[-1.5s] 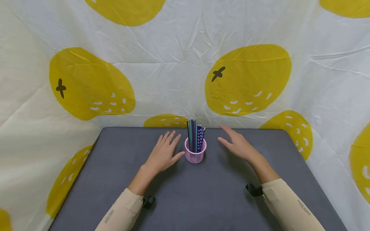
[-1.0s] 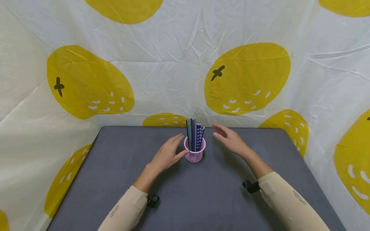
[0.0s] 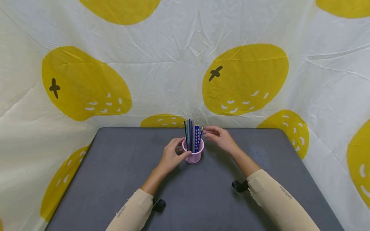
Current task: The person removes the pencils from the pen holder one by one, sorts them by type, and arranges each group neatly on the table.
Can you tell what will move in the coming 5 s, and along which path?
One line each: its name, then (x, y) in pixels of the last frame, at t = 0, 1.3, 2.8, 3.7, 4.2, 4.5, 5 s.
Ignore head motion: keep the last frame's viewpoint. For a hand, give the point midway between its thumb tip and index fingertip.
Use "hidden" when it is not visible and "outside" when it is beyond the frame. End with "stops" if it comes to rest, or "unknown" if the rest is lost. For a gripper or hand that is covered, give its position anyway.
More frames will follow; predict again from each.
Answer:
blue pencil with white dots: (199, 140) (201, 138) (222, 135) (218, 156) (216, 159) stops
right hand: (209, 132) (207, 130) (228, 120) (221, 143) (218, 147) stops

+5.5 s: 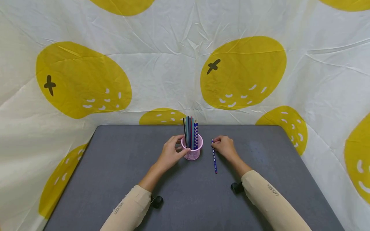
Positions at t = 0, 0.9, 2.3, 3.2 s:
right hand: (217, 144) (218, 139) (200, 128) (204, 121)

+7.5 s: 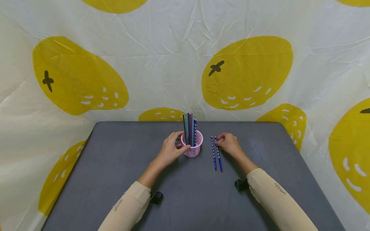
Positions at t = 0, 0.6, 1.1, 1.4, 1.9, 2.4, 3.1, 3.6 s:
blue pencil with white dots: (195, 133) (195, 133) (195, 133) (195, 133) (195, 133) (195, 133) (195, 133) (203, 125)
right hand: (221, 142) (220, 141) (220, 141) (220, 141) (218, 131) (203, 124) (200, 125) (209, 114)

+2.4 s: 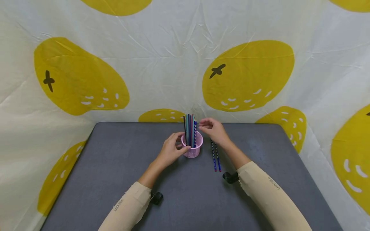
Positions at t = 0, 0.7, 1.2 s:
blue pencil with white dots: (195, 134) (195, 134) (203, 126)
right hand: (203, 125) (200, 126) (210, 115)

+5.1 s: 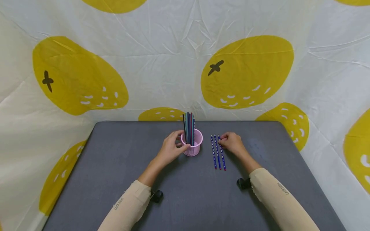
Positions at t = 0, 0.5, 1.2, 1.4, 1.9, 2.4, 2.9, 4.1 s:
blue pencil with white dots: (194, 132) (194, 132) (194, 132) (194, 132) (194, 132) (194, 132) (195, 132) (209, 116)
right hand: (224, 141) (223, 141) (225, 139) (222, 133) (207, 125) (199, 125) (198, 124) (215, 102)

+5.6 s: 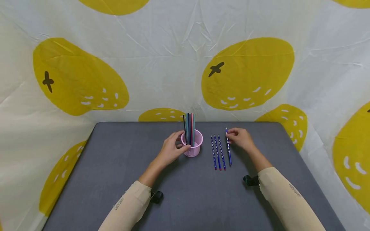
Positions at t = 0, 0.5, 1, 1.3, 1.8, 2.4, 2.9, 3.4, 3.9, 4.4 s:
blue pencil with white dots: (228, 147) (227, 150) (226, 153) (227, 151) (227, 150) (227, 148) (227, 154) stops
left hand: (191, 139) (191, 139) (191, 139) (191, 139) (191, 139) (191, 138) (191, 139) (191, 139) (190, 138) (184, 127)
right hand: (232, 135) (229, 139) (228, 142) (228, 141) (228, 141) (228, 141) (229, 135) (217, 130) (206, 133) (203, 136)

